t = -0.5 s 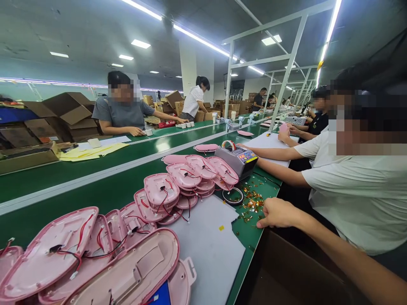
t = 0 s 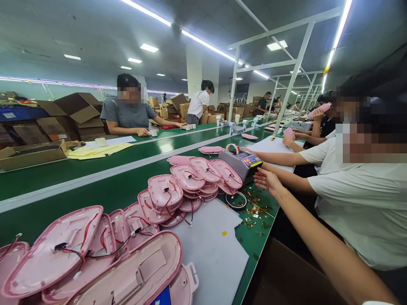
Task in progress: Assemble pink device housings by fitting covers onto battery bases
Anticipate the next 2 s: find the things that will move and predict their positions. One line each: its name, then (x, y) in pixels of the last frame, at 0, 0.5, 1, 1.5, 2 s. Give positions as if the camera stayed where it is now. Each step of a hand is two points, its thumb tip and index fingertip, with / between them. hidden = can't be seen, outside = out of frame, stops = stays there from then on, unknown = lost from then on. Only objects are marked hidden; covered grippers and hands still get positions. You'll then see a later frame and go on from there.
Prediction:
pink cover with red wires: hidden hidden outside outside (132, 304)
right hand: (258, 168)/(255, 174) (259, 178)/(260, 180) outside outside (135, 274)/(134, 274)

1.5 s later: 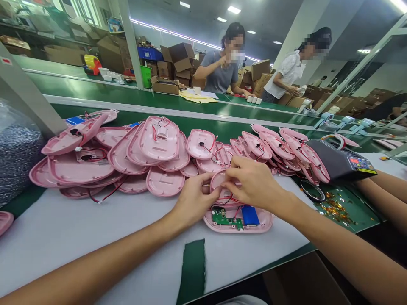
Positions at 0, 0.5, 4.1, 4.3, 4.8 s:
pink cover with red wires: (230, 188) (242, 182) hidden hidden hidden
pink base with blue battery and circuit board: hidden hidden (245, 206) (245, 216) (244, 215)
left hand: (225, 187)/(227, 176) (224, 178)/(223, 176) (221, 214)/(221, 212) (223, 220)/(223, 206) unknown
right hand: (224, 181)/(233, 180) (242, 170)/(239, 170) (259, 190)/(263, 192) (265, 206)/(267, 214) (200, 123)/(194, 115)

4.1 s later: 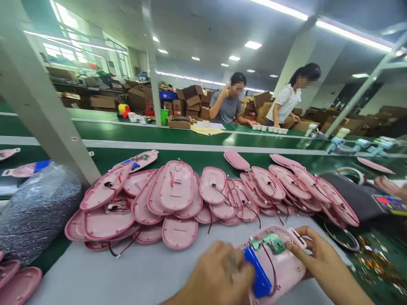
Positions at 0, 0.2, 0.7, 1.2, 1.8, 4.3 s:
pink base with blue battery and circuit board: (270, 263) (271, 276) (270, 272) (268, 268) (282, 281) (275, 274)
pink cover with red wires: (237, 160) (237, 160) (236, 161) (235, 163) (322, 253) (255, 231)
left hand: (246, 278)/(245, 274) (248, 284)/(246, 263) unknown
right hand: (284, 242)/(289, 243) (294, 265)/(298, 274) (217, 164)/(210, 156) (238, 145)/(237, 150) (343, 243)/(337, 239) outside

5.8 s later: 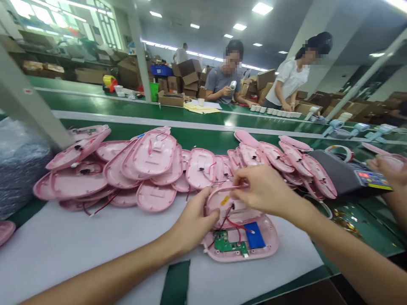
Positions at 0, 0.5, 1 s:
pink cover with red wires: (234, 204) (233, 199) (232, 194)
small piece of amber tape: (225, 201) (223, 196) (222, 190)
right hand: (231, 191)/(235, 189) (383, 181)/(364, 191) (357, 191)/(356, 194)

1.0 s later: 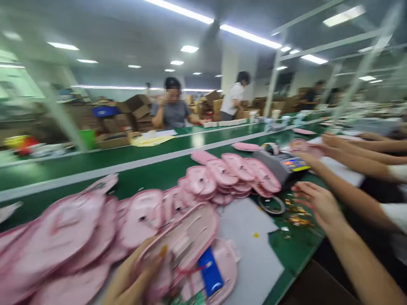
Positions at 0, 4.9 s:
pink base with blue battery and circuit board: (210, 273) outside
pink cover with red wires: (178, 247) (179, 271)
left hand: (173, 241)/(172, 224) outside
right hand: (292, 185)/(293, 187) (173, 251)/(188, 250)

